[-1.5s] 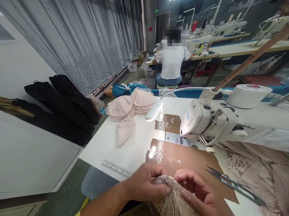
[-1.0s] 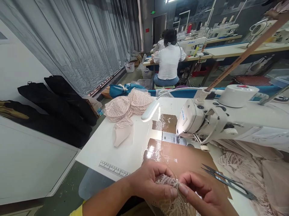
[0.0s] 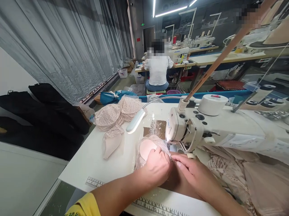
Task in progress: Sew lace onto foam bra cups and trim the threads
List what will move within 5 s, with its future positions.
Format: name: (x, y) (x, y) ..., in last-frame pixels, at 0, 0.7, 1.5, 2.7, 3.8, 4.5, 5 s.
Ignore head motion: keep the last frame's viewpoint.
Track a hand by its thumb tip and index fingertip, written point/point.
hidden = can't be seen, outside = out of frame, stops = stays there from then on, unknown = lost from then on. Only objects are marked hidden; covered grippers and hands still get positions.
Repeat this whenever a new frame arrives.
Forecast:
pink lace-covered foam bra cup: (150, 151) (151, 148) (152, 142) (105, 153) stops
pink lace-covered foam bra cup: (113, 141) (113, 141) (113, 141) hidden hidden (161, 214) (157, 208)
left hand: (167, 163)/(166, 165) (168, 154)/(170, 153) (165, 152)/(167, 145) (98, 172)/(100, 175) (136, 213)/(139, 168) outside/(150, 180) outside
right hand: (179, 161)/(171, 161) (182, 163)/(169, 154) (180, 162)/(168, 152) (135, 211)/(137, 171) unknown

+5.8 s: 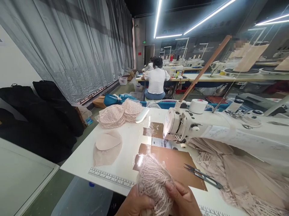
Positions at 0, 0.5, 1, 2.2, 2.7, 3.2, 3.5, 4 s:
pink lace-covered foam bra cup: (155, 185) (161, 190) (156, 195) (159, 192) (162, 185) (133, 138) (146, 146) (151, 154)
left hand: (154, 199)/(163, 185) (144, 214)/(145, 178) (155, 201)/(151, 192) (152, 191)/(156, 185) (164, 174)/(161, 180) (134, 129)/(130, 136) (159, 155)/(162, 157) (162, 150)/(162, 153)
right hand: (169, 181)/(162, 181) (167, 189)/(169, 195) (158, 186)/(159, 198) (162, 173)/(164, 185) (164, 168)/(169, 179) (182, 160)/(180, 162) (174, 154)/(168, 155) (177, 161)/(164, 154)

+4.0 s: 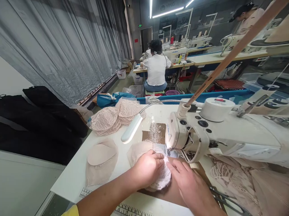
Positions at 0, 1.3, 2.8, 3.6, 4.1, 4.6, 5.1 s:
pink lace-covered foam bra cup: (151, 167) (151, 153) (160, 191) (161, 188) (158, 176) (153, 172) (151, 170)
left hand: (164, 164)/(165, 167) (156, 160)/(162, 149) (160, 154)/(159, 155) (164, 169)/(170, 156) (158, 167)/(166, 163) (158, 171)/(159, 174) (162, 184)/(172, 182)
right hand: (184, 174)/(168, 163) (182, 169)/(171, 161) (184, 171)/(170, 163) (182, 169)/(172, 162) (186, 169)/(173, 161) (187, 186)/(176, 184) (191, 202)/(172, 190)

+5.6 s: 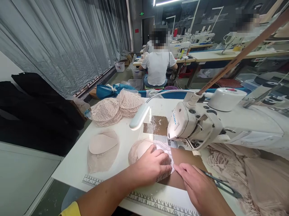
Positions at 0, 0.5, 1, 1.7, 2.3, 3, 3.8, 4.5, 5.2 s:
pink lace-covered foam bra cup: (151, 157) (151, 157) (152, 150) (151, 142) (151, 137) (151, 141) (153, 159) (154, 152) (153, 142)
left hand: (165, 170)/(172, 167) (163, 170)/(171, 160) (161, 160)/(169, 152) (164, 155)/(170, 152) (163, 149)/(169, 146) (158, 147)/(159, 144) (160, 158)/(170, 148) (161, 154)/(169, 148) (165, 149)/(168, 145)
right hand: (188, 176)/(174, 168) (191, 180)/(173, 168) (186, 170)/(171, 162) (184, 161)/(169, 152) (185, 158)/(170, 148) (182, 155)/(171, 148) (181, 157)/(170, 151) (181, 155)/(170, 147) (179, 156)/(170, 150)

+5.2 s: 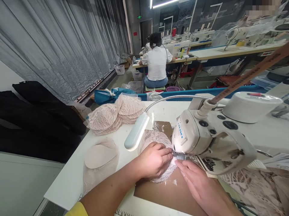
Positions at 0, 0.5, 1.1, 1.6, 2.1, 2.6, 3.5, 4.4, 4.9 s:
pink lace-covered foam bra cup: (156, 154) (156, 153) (155, 151) (155, 150) (155, 151) (154, 151) (154, 149) (148, 141) (145, 139)
left hand: (170, 163)/(174, 157) (170, 168)/(173, 158) (170, 170)/(176, 163) (174, 169)/(174, 160) (169, 179)/(169, 170) (174, 179)/(172, 172) (171, 173)/(176, 167) (160, 149)/(163, 143) (140, 146)/(135, 133)

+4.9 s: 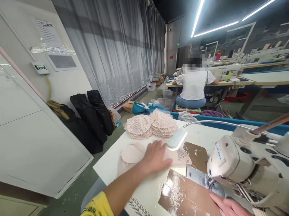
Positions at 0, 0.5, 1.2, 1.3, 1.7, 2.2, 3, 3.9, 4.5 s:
pink lace-covered foam bra cup: (131, 158) (156, 205) outside outside outside (192, 210) (188, 201) (186, 200) (184, 196)
left hand: (169, 158)/(165, 146) (154, 185)/(152, 177) (199, 188)/(200, 192) (207, 203)/(207, 204) (208, 209)/(210, 191) (200, 197)/(210, 187) (210, 202)/(207, 198) (211, 206)/(216, 205) (206, 197)/(212, 195)

